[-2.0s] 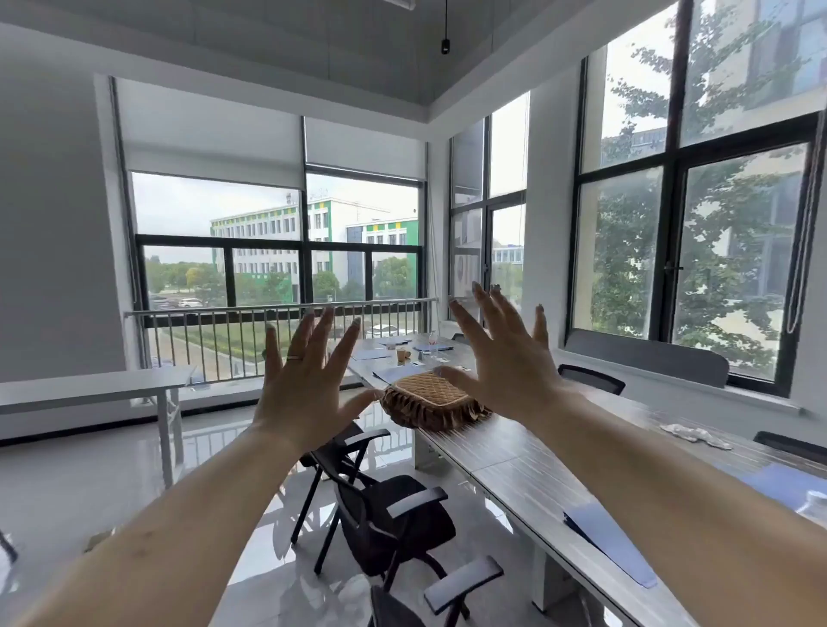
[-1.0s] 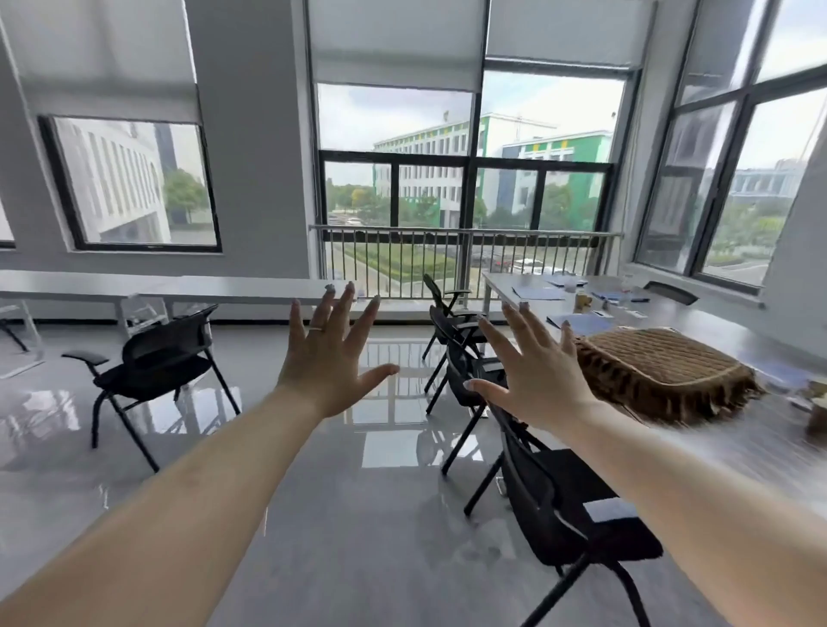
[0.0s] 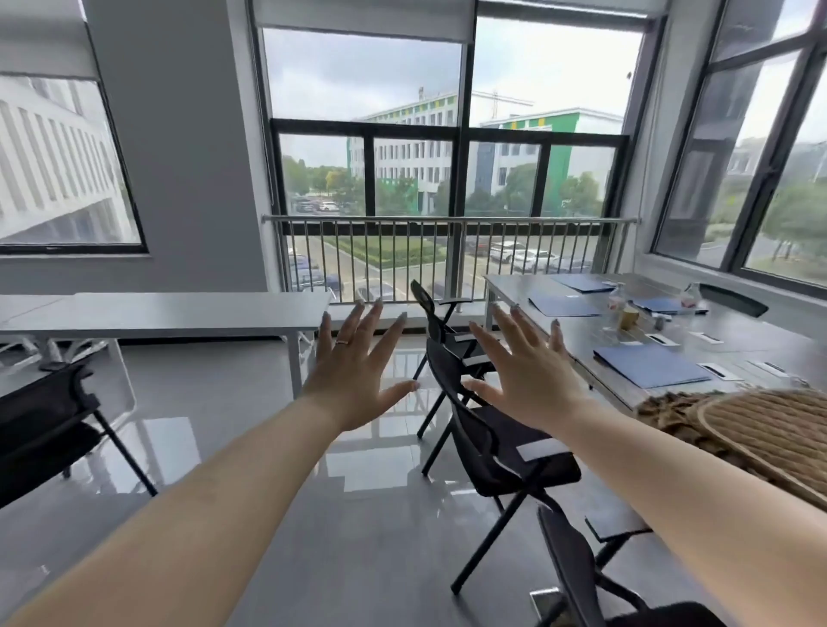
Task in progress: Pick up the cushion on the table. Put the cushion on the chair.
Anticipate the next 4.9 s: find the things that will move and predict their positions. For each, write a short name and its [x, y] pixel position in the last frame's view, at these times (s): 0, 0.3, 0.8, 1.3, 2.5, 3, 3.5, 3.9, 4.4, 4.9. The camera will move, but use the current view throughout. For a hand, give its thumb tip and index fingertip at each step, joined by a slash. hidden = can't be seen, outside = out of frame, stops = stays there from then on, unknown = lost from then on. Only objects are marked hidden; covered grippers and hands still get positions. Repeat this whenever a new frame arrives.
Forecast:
brown quilted ruffled cushion: [791, 437] [791, 437] [791, 437] [791, 437] outside [803, 449] [712, 405] [615, 352] [481, 292] [419, 271]
left hand: [418, 379]/[402, 308] [410, 318]/[405, 272] [522, 324]/[524, 292] [632, 354]/[637, 326] [746, 421]/[720, 407] [736, 387]/[711, 391] [652, 349]/[634, 351] [559, 309]/[544, 314] [434, 264]/[424, 271] [378, 251]/[369, 259]
right hand: [465, 379]/[471, 315] [446, 328]/[458, 286] [543, 331]/[565, 306] [672, 373]/[704, 363] outside outside [795, 456]/[812, 488] [684, 373]/[705, 399] [521, 298]/[532, 311] [455, 271]/[464, 280]

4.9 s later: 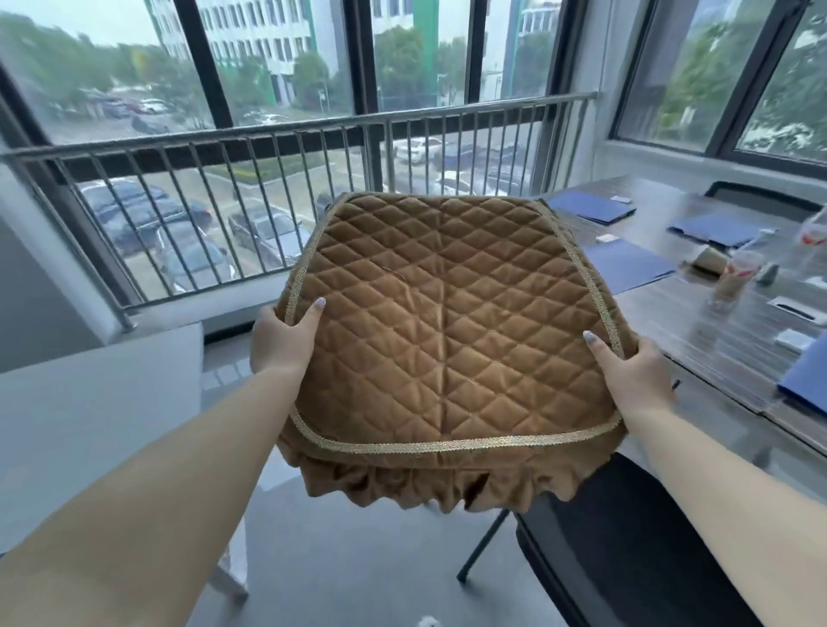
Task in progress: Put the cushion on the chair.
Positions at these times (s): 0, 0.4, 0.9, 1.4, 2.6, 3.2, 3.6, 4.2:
brown quilted ruffled cushion: [443, 314] [379, 230] [372, 194] [427, 186] [462, 210] [447, 198] [466, 197] [446, 217]
left hand: [317, 293]/[290, 313] [289, 216]/[267, 234] [311, 181]/[296, 193] [388, 167]/[378, 176] [438, 216]/[451, 204] [468, 173]/[477, 170] [454, 145]/[456, 153] [435, 165]/[435, 170]
right hand: [589, 329]/[607, 347] [478, 250]/[496, 260] [453, 222]/[469, 226] [491, 229]/[516, 238] [490, 195]/[507, 187] [487, 191]/[489, 168] [512, 235]/[547, 250] [503, 241]/[519, 264]

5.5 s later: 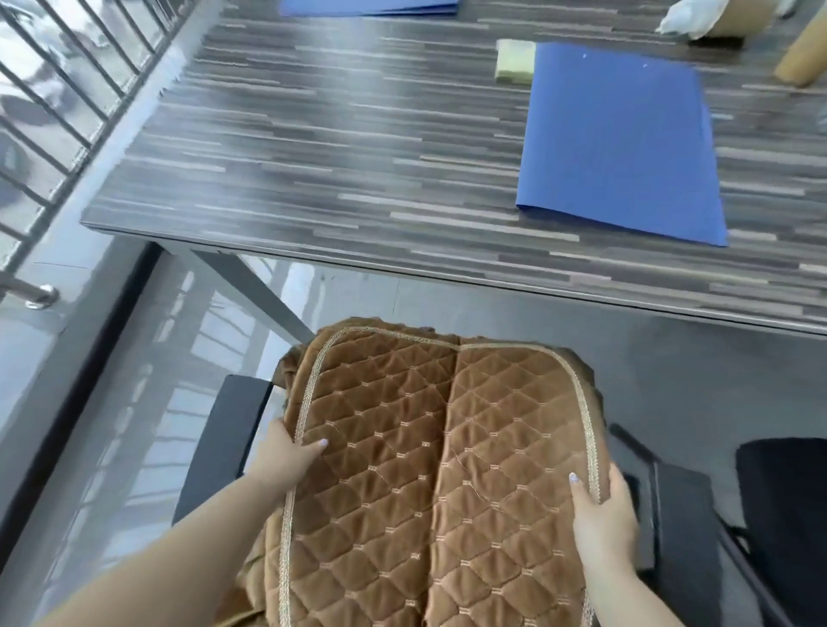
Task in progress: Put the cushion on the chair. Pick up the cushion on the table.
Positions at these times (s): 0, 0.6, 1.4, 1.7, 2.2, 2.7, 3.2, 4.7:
left hand: [326, 438]/[298, 427] [339, 462]/[315, 462] [352, 458]/[310, 440] [360, 467]/[318, 436] [391, 530]/[377, 496] outside unknown
right hand: [577, 474]/[607, 459] [556, 505]/[567, 504] [542, 505]/[569, 502] [529, 515]/[568, 500] [523, 549]/[547, 512] outside unknown

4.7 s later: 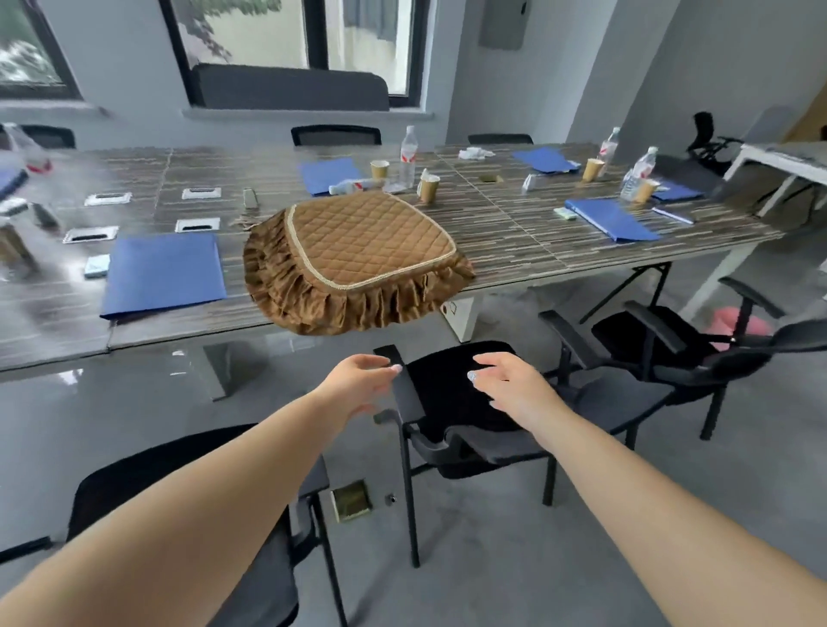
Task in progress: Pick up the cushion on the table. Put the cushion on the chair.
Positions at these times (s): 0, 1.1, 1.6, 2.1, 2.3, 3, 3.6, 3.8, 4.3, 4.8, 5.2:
brown quilted ruffled cushion: [368, 237] [368, 237] [366, 244] [367, 250] [370, 246] [376, 263] [349, 322] [319, 338] [123, 438] [67, 442] [54, 399]
left hand: [401, 366]/[389, 361] [322, 258]/[303, 266] [315, 247]/[284, 259] [317, 253]/[284, 260] [314, 247]/[285, 258] [288, 249]/[259, 261] [203, 337]/[162, 367] [137, 370]/[79, 404] outside outside outside
right hand: [470, 371]/[471, 358] [416, 246]/[422, 243] [427, 235]/[446, 229] [425, 242]/[450, 236] [430, 235]/[454, 231] [460, 260]/[476, 262] [464, 294]/[480, 289] [447, 302]/[466, 296] [306, 391]/[348, 374] [240, 397]/[283, 384] [200, 349]/[246, 337]

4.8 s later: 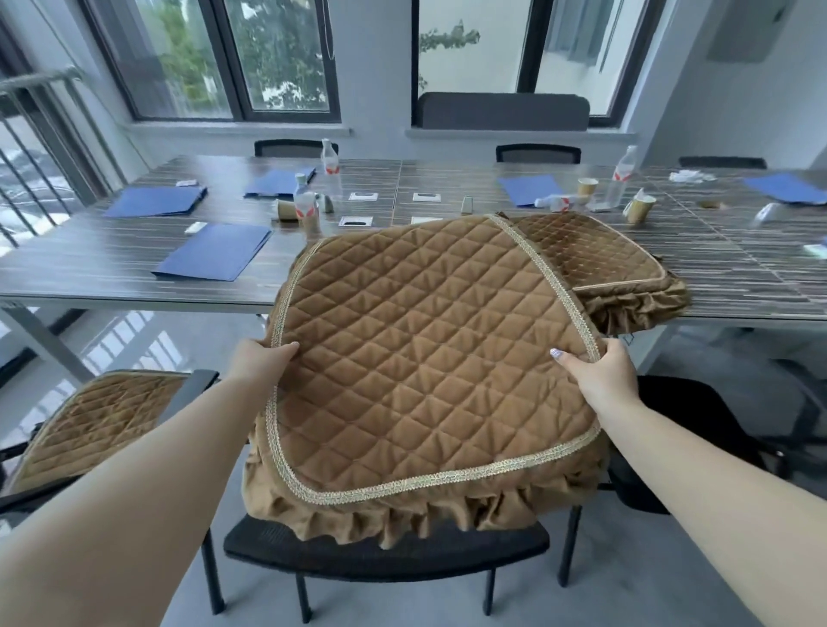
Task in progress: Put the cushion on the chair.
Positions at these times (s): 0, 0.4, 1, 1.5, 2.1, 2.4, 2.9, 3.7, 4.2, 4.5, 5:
brown quilted ruffled cushion: [426, 352] [404, 319] [377, 292] [403, 311] [356, 297] [341, 308] [368, 392] [396, 421] [396, 440] stops
left hand: [300, 342]/[291, 353] [283, 329]/[273, 339] [276, 308]/[246, 308] [365, 251]/[355, 208] [273, 178]/[282, 197] [235, 203]/[244, 226] [271, 361]/[263, 373] [327, 418]/[315, 416] [329, 446]/[314, 451] [325, 449]/[313, 449] [340, 445]/[316, 444]
right hand: [555, 348]/[587, 347] [510, 309]/[537, 307] [468, 263]/[486, 252] [399, 241]/[398, 223] [433, 304]/[492, 310] [443, 319]/[460, 342] [461, 368]/[476, 373] [457, 414]/[471, 410] [458, 449]/[477, 448] [459, 457]/[482, 457] [450, 453]/[482, 448]

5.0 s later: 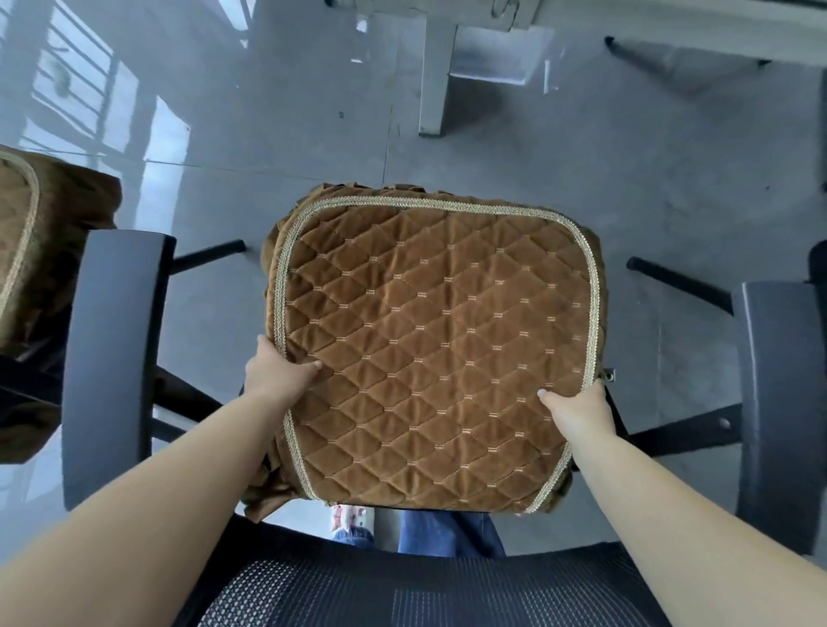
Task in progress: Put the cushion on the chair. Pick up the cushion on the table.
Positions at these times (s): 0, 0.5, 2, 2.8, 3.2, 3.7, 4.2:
brown quilted ruffled cushion: [442, 352] [242, 258] stops
left hand: [323, 360]/[276, 342] [372, 430]/[317, 352] unknown
right hand: [543, 388]/[604, 378] [554, 434]/[579, 405] unknown

